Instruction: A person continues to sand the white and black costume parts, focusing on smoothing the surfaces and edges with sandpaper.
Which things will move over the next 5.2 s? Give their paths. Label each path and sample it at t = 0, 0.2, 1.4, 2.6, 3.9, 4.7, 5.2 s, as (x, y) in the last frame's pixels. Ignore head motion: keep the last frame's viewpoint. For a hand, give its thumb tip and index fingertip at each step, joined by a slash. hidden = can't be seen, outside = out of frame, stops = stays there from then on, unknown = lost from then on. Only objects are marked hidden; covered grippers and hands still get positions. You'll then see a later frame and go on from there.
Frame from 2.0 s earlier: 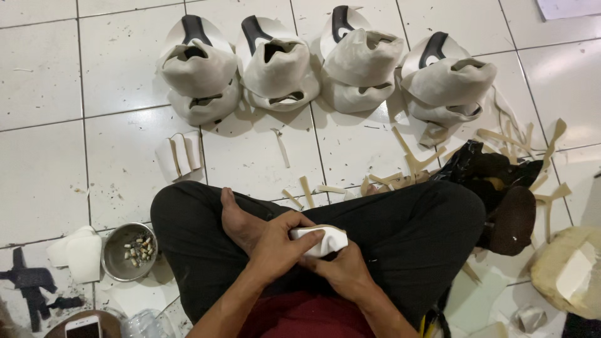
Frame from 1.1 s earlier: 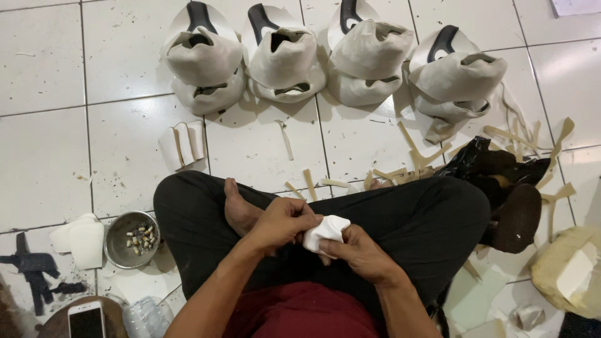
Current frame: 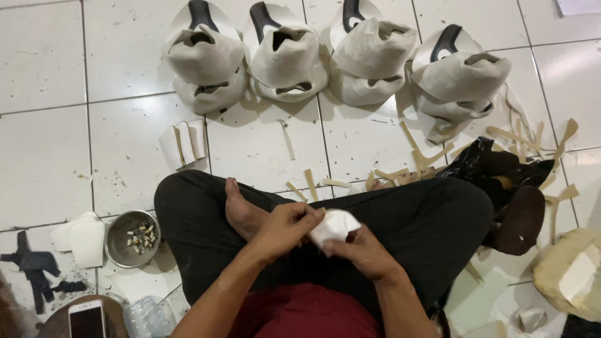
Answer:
white padded shoe tongue piece: (334, 228) (336, 214) (325, 219) (326, 223) (318, 228) (320, 227) (319, 220)
left hand: (326, 219)/(320, 234) (322, 217)/(321, 227) (311, 209)/(318, 224) (322, 227)/(324, 226) (321, 212)/(320, 226) (306, 219)/(303, 222) (316, 214)/(316, 191)
right hand: (326, 249)/(325, 232) (320, 236)/(320, 227) (319, 241)/(313, 225) (328, 241)/(313, 218) (305, 245)/(301, 240) (327, 250)/(323, 241) (322, 236)/(324, 224)

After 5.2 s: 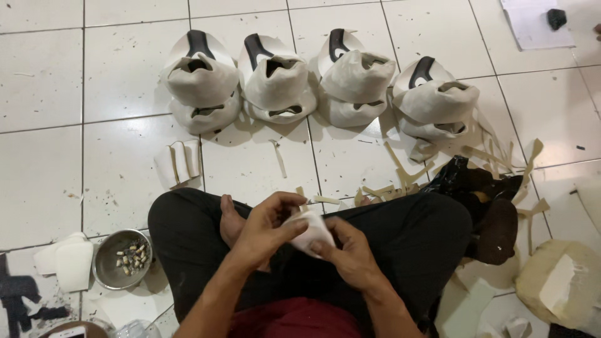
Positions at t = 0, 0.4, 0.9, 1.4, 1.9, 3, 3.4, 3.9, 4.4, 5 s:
white padded shoe tongue piece: (311, 234) (306, 235) (308, 250) (312, 253) (310, 246) (315, 222) (314, 218) (315, 233) (312, 243) (315, 238)
left hand: (308, 228)/(308, 207) (302, 231)/(303, 225) (305, 236)/(301, 237) (309, 237)/(305, 242) (306, 225)/(302, 228) (318, 241)/(314, 223) (315, 233)/(309, 226) (311, 238)/(313, 221) (306, 222)/(307, 224) (314, 226)/(307, 228)
right hand: (314, 249)/(315, 238) (312, 247)/(312, 238) (318, 241)/(325, 244) (324, 234)/(325, 246) (311, 243)/(302, 233) (319, 229)/(315, 221) (322, 231)/(314, 218) (326, 227)/(331, 231) (323, 233)/(325, 239) (326, 222)/(325, 233)

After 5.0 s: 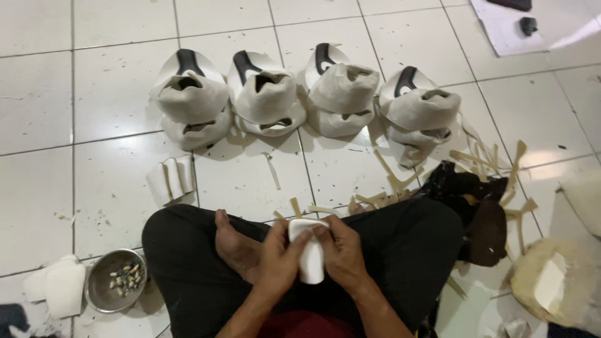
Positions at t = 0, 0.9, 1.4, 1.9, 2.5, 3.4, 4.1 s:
white padded shoe tongue piece: (310, 249) (163, 170) (165, 179) stops
white padded shoe tongue piece: (65, 290) (65, 290) (65, 290) (65, 290) (64, 281) (295, 241) (297, 251)
left hand: (308, 237)/(301, 240) (163, 186)/(162, 181) (162, 193)/(145, 191) (126, 222)/(127, 222) (66, 286)/(47, 291) (276, 243)/(273, 242) (281, 250)/(270, 246)
right hand: (319, 233)/(319, 244) (289, 223)/(290, 228) (285, 222)/(289, 231) (285, 237)/(286, 231) (287, 235)/(288, 231) (303, 244)/(304, 244) (304, 268)/(306, 255)

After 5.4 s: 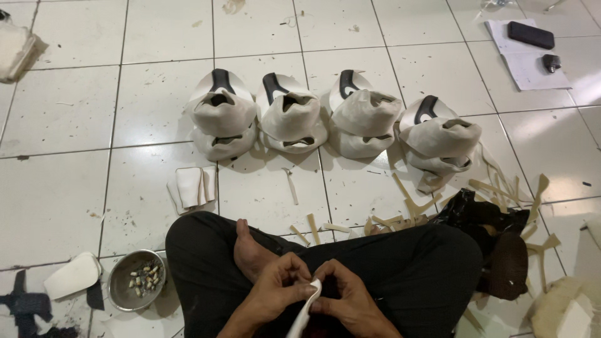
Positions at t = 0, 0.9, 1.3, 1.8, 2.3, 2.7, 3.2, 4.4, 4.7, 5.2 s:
white padded shoe tongue piece: (305, 310) (311, 306) (322, 308) (320, 307) (332, 310) (341, 313) (333, 321) (328, 316) (333, 313) (328, 294)
left hand: (317, 293)/(307, 285) (314, 285)/(308, 275) (316, 298)/(311, 283) (317, 292)/(323, 288) (312, 291)/(304, 293) (327, 311)/(312, 302) (324, 308)/(309, 306) (319, 301)/(311, 303) (314, 298)/(310, 303) (312, 284)/(301, 283)
right hand: (309, 309)/(320, 291) (339, 321)/(317, 282) (316, 299)/(321, 287) (319, 292)/(317, 282) (324, 302)/(316, 289) (322, 309)/(323, 296) (322, 316)/(323, 302) (321, 315)/(322, 293) (321, 307)/(325, 294) (322, 282)/(324, 274)

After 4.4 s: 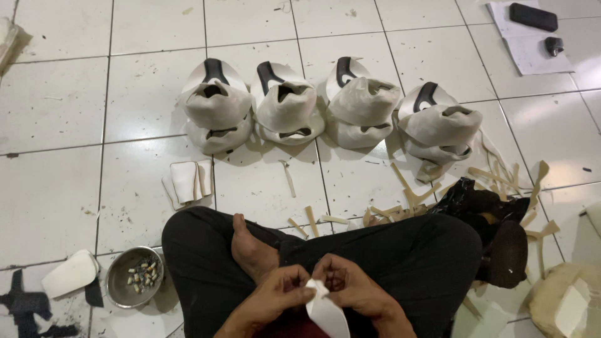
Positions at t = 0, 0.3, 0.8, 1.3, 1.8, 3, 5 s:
white padded shoe tongue piece: (326, 310) (330, 307) (326, 287) (321, 290) (310, 298) (323, 295) (313, 308)
left hand: (317, 294)/(309, 297) (311, 292)/(308, 297) (310, 277)/(299, 277) (291, 256)/(306, 292) (315, 288)/(311, 283) (314, 273)/(311, 282) (310, 319)/(298, 306)
right hand: (319, 308)/(320, 286) (319, 301)/(324, 288) (320, 275)/(321, 267) (325, 283)/(325, 305) (320, 289)/(318, 278) (326, 294)/(326, 274) (326, 323)/(318, 300)

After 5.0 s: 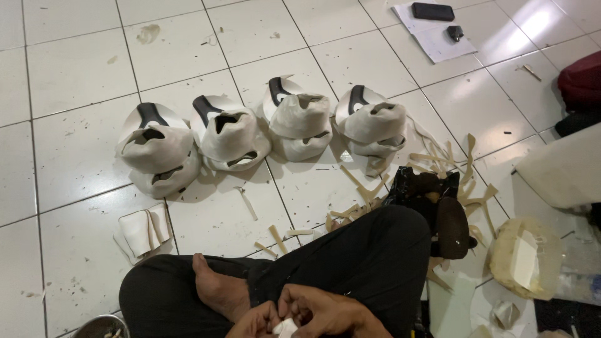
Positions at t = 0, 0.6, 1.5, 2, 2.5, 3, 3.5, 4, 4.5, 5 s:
white padded shoe tongue piece: (285, 329) (281, 320) (290, 304) (291, 314) (284, 309) (280, 308) (281, 321) (286, 307) (280, 314) (284, 314)
left hand: outside/(274, 330) (286, 318)/(275, 309) (290, 308)/(282, 299) (292, 322)/(286, 307) (283, 313)/(280, 304) (279, 317)/(276, 309) (286, 325)/(278, 318) (280, 311)/(284, 308) (285, 332)/(282, 303) (286, 318)/(277, 307)
right hand: outside/(285, 319) (285, 318)/(286, 299) (289, 309)/(289, 291) (290, 316)/(293, 301) (290, 319)/(288, 300) (281, 314)/(280, 301) (281, 327)/(285, 312) (282, 309)/(287, 304) stops

